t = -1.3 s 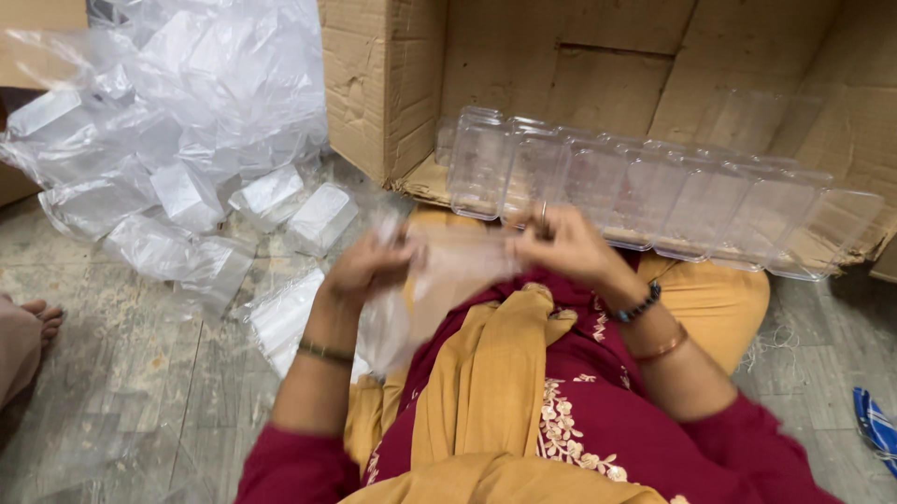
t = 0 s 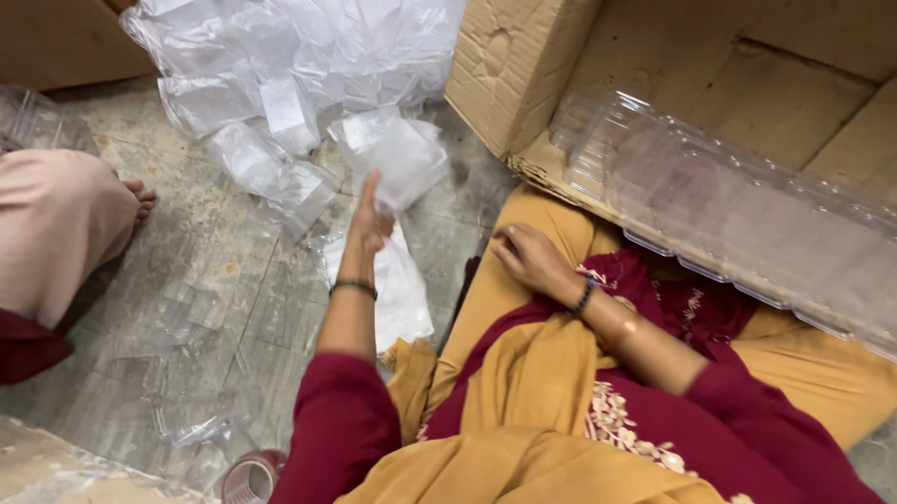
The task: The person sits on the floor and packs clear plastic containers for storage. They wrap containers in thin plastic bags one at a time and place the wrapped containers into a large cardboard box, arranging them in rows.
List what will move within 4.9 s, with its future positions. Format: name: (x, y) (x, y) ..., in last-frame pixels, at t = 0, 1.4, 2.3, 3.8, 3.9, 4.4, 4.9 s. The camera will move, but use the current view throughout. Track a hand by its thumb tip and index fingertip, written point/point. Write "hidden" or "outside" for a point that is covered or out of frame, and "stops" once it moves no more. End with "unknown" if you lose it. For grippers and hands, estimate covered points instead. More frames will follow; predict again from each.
thin clear plastic bag: (404, 165) (366, 121) (366, 121) (366, 121) (366, 121) (366, 121) hidden
thin clear plastic bag: hidden (649, 280) (607, 276) (536, 247) (539, 282) (405, 168) (387, 107)
clear plastic container: (404, 165) (366, 121) (366, 121) (366, 121) (366, 121) (366, 121) (350, 108)
clear plastic container: hidden hidden hidden (533, 246) (536, 275) (405, 168) (387, 105)
bag-wrapped plastic container: (413, 172) (413, 172) (413, 172) (413, 172) (413, 172) (415, 151) (417, 130)
left hand: (380, 165)/(386, 200) (566, 187)/(567, 207) (587, 212)/(581, 235) (509, 219)/(515, 228) (506, 232)/(513, 248) (381, 171)/(409, 195) (362, 108)/(385, 125)
right hand: (502, 248)/(505, 238) (625, 211)/(619, 202) (608, 241)/(599, 240) (556, 247)/(554, 241) (550, 243)/(551, 234) (497, 239)/(497, 220) (502, 247)/(499, 232)

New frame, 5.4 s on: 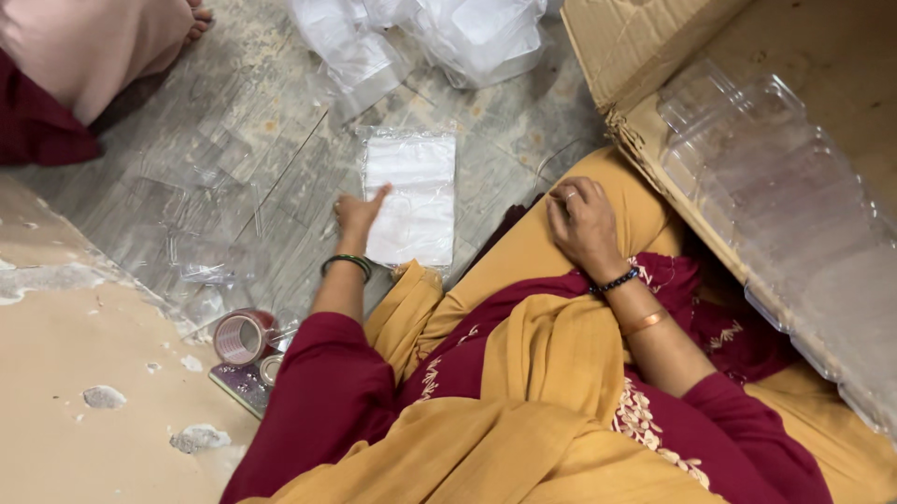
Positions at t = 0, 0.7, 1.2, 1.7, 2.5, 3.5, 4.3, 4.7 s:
flat packet of plastic bags: (409, 199) (487, 183) (618, 234) (617, 228) (615, 235) (605, 229) (440, 154) (435, 247)
bunch of thin plastic bags: hidden hidden hidden hidden hidden (574, 249) (635, 352) (727, 299)
left hand: (393, 180)/(349, 184) (444, 119)/(450, 119) (535, 176)/(563, 193) (540, 202)/(557, 211) (536, 201)/(554, 206) (517, 181)/(519, 188) (417, 130)/(397, 148) (493, 204)/(489, 132)
right hand: (551, 201)/(556, 195) (530, 221)/(539, 201) (572, 248)/(583, 249) (567, 219)/(571, 225) (572, 235)/(579, 235) (552, 279)/(536, 259) (749, 335)/(720, 333) (818, 314)/(813, 308)

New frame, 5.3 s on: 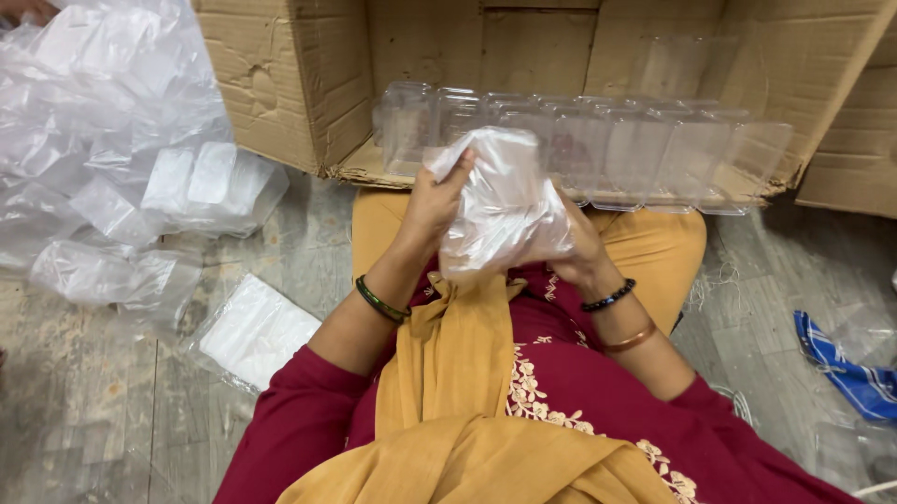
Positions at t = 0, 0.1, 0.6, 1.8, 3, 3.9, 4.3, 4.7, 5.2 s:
bunch of thin plastic bags: (498, 203) (489, 207) (441, 227) (447, 188) (452, 227) (458, 234) (460, 263) (437, 179) (377, 255)
clear plastic container: hidden hidden hidden hidden hidden hidden hidden (458, 163) (376, 256)
left hand: (473, 157)/(482, 153) (466, 161)/(474, 161) (438, 163)/(462, 188) (411, 139)/(431, 168) (451, 191)/(451, 190) (463, 192)/(465, 200) (431, 202)/(439, 200) (445, 187)/(450, 175) (365, 200)/(368, 187)
right hand: (558, 188)/(524, 179) (573, 188)/(531, 170) (444, 174)/(451, 173) (468, 189)/(470, 179) (491, 190)/(490, 192) (492, 187)/(487, 188) (534, 202)/(528, 188) (508, 148)/(511, 162) (373, 229)/(371, 233)

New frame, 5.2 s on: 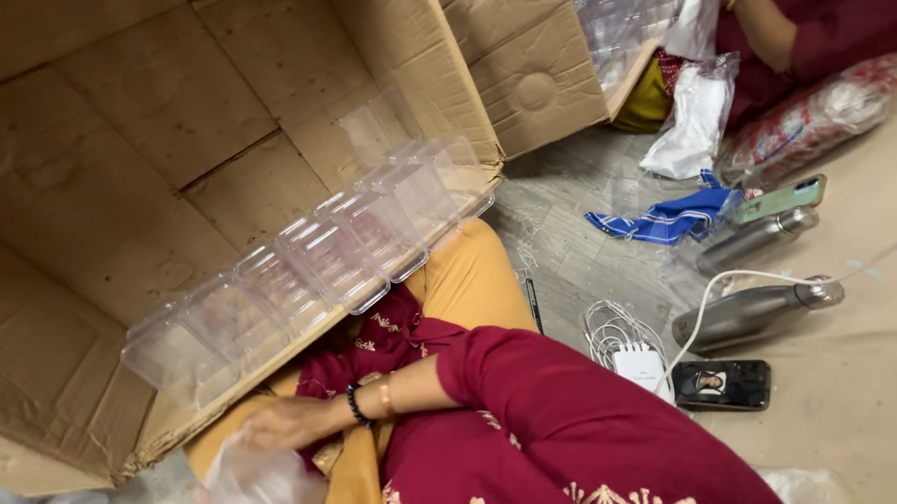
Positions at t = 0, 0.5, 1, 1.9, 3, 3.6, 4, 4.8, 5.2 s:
bunch of thin plastic bags: (259, 473) (246, 478) (230, 485) (322, 342) (345, 288) (327, 441) outside (241, 447) (273, 402)
clear plastic container: (259, 473) hidden hidden outside outside outside hidden hidden hidden
clear plastic container: hidden hidden hidden hidden (351, 266) (316, 419) (156, 496) outside outside
left hand: (200, 440)/(195, 422) (170, 448)/(160, 432) (188, 417)/(167, 400) (313, 312)/(301, 318) (337, 249)/(341, 241) (268, 430)/(292, 413) outside (176, 443)/(172, 426) (238, 379)/(241, 382)
right hand: (232, 456)/(237, 457) (265, 469)/(262, 459) (201, 472)/(186, 431) (329, 275)/(330, 283) (358, 218)/(362, 220) (288, 402)/(287, 408) (258, 436)/(256, 428) (232, 386)/(249, 394) (260, 353)/(259, 358)

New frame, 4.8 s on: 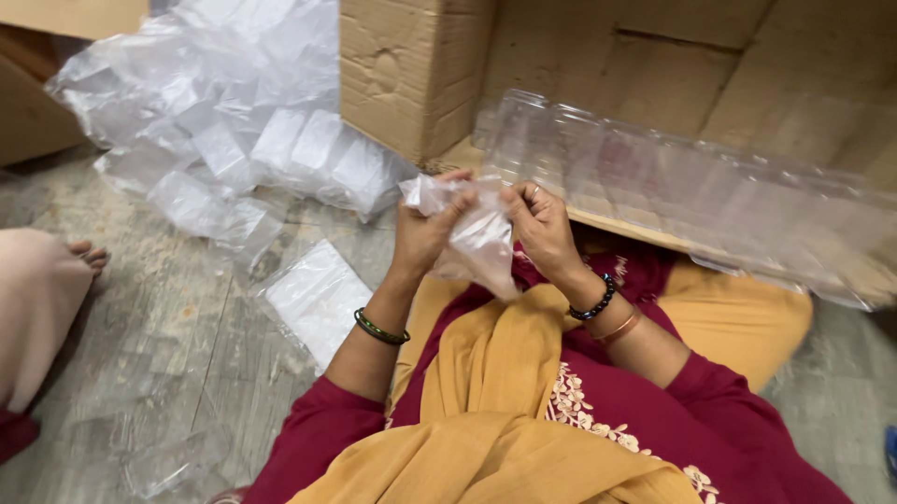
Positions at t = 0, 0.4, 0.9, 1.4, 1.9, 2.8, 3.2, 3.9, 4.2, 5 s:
bunch of thin plastic bags: (469, 231) (520, 231) (544, 268) (673, 240) (496, 249) (323, 235) (386, 217) (439, 289) (431, 301) (513, 252)
clear plastic container: hidden hidden hidden (698, 222) (507, 235) (296, 150) hidden hidden hidden hidden
clear plastic container: (876, 257) (876, 257) (876, 257) (876, 257) (876, 257) (876, 257) (876, 257) (876, 257) (876, 257) (894, 258)
large cardboard box: (666, 77) (666, 77) (666, 77) (666, 77) (666, 77) (666, 77) (666, 77) (652, 74) (645, 78) (654, 74)
left hand: (464, 188)/(465, 176) (528, 196)/(522, 199) (542, 229)/(550, 240) (684, 167)/(680, 179) (516, 190)/(536, 207) (276, 149)/(298, 187) (367, 175)/(371, 164) (461, 250)/(460, 251) (449, 252)/(447, 252) (585, 247)/(581, 240)
right hand: (502, 193)/(498, 208) (550, 196)/(543, 198) (592, 220)/(584, 234) (760, 208)/(773, 195) (558, 203)/(548, 210) (478, 251)/(481, 250) (530, 236)/(529, 231) (841, 132)/(892, 93) (873, 120)/outside (831, 303)/outside

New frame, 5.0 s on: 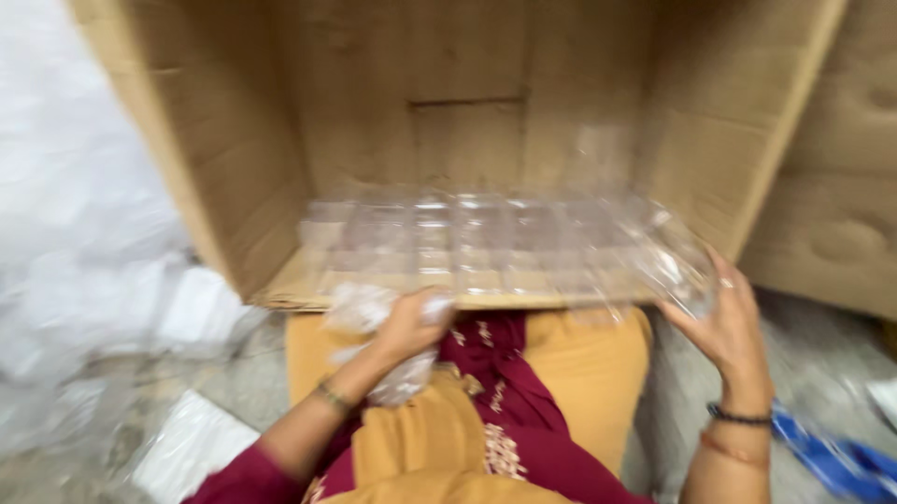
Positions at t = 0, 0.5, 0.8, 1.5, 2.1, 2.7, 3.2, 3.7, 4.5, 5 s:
bunch of thin plastic bags: (385, 343) (496, 300) (477, 239) (563, 184) (552, 188) (363, 277) (356, 343) (342, 393) (375, 411) (394, 283)
clear plastic container: (601, 156) (601, 156) (601, 156) (601, 156) (594, 155) (440, 193) (411, 280) (415, 275) (421, 267) hidden
clear plastic container: (642, 154) (642, 154) (642, 154) (642, 154) (632, 153) (508, 189) (465, 279) (468, 275) (473, 268) hidden
left hand: (452, 314)/(448, 306) (586, 290)/(548, 269) (572, 199)/(540, 205) (616, 155)/(586, 150) (595, 155)/(573, 147) (440, 199)/(406, 150) (405, 268)/(383, 250) (342, 338)/(341, 317) (385, 351)/(402, 359) (396, 224)/(403, 221)
right hand: (661, 304)/(715, 246) (645, 273)/(689, 235) (712, 198)/(722, 180) (617, 169)/(658, 140) (607, 167)/(646, 118) (516, 207)/(540, 124) (474, 279)/(511, 214) (385, 311)/(383, 306) (432, 333)/(432, 342) (445, 225)/(451, 223)

